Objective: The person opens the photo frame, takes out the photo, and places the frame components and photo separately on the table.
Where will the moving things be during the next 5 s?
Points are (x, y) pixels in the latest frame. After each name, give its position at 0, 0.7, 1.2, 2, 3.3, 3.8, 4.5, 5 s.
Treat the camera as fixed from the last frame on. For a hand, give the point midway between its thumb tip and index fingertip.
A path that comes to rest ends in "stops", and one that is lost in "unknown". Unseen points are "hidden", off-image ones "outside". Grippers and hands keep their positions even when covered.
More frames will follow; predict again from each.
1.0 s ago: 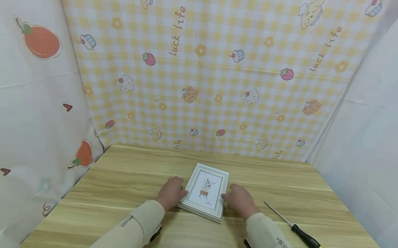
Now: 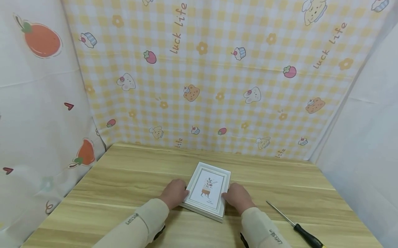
white photo frame: (207, 190) (207, 191) (208, 191) (209, 192) (210, 195) (210, 195) (212, 196) (213, 196)
left hand: (184, 195) (183, 195) (183, 196) (186, 198) (188, 197) (188, 195) (190, 198) (191, 200)

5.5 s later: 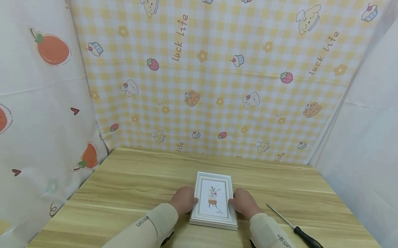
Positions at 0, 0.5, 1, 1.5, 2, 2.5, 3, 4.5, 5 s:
left hand: (192, 202) (190, 204) (191, 205) (191, 205) (191, 206) (191, 206) (191, 206) (206, 204) (209, 204)
right hand: (231, 204) (232, 202) (232, 208) (231, 207) (232, 206) (233, 205) (231, 204) (226, 190) (226, 187)

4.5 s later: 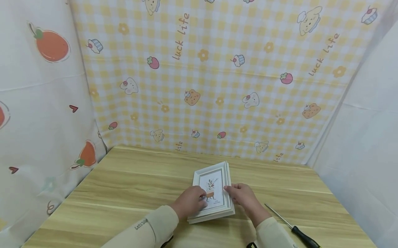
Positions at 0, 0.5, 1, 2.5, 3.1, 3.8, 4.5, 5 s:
white photo frame: (212, 192) (214, 191) (218, 192) (223, 196) (223, 196) (222, 196) (219, 196) (217, 196)
left hand: (205, 203) (208, 204) (213, 205) (222, 198) (221, 187) (218, 183) (213, 184) (210, 184)
right hand: (225, 190) (226, 186) (228, 184) (223, 187) (224, 184) (222, 183) (232, 194) (230, 203)

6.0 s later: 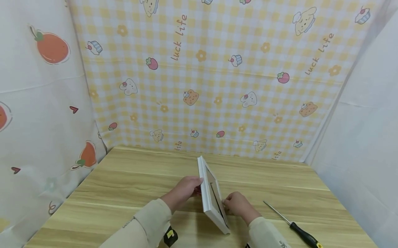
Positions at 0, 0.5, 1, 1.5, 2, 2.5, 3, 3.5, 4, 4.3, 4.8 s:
white photo frame: (213, 194) (214, 195) (217, 196) (216, 197) (214, 198) (217, 199) stops
left hand: (202, 184) (201, 185) (202, 187) (199, 189) (195, 192) (197, 196) (196, 198) (192, 199) (192, 201) (194, 204) (196, 214)
right hand: (223, 206) (224, 207) (230, 207) (230, 207) (230, 208) (235, 206) (236, 206) (234, 206) (234, 207) (234, 207) (236, 214)

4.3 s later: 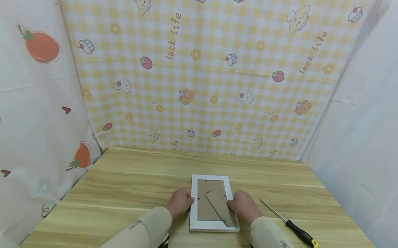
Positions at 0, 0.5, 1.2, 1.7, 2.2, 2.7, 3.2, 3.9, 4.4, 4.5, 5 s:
left hand: (190, 204) (192, 214) (193, 211) (195, 210) (196, 209) (195, 209) (196, 208) (197, 210) (196, 208) (196, 206) (198, 199)
right hand: (230, 207) (232, 213) (232, 211) (234, 210) (234, 208) (235, 209) (235, 208) (235, 208) (235, 209) (235, 207) (246, 198)

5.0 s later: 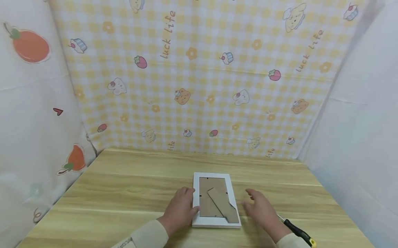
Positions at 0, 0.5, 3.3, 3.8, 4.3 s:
left hand: (195, 201) (198, 203) (203, 207) (201, 206) (199, 206)
right hand: (244, 198) (254, 200) unknown

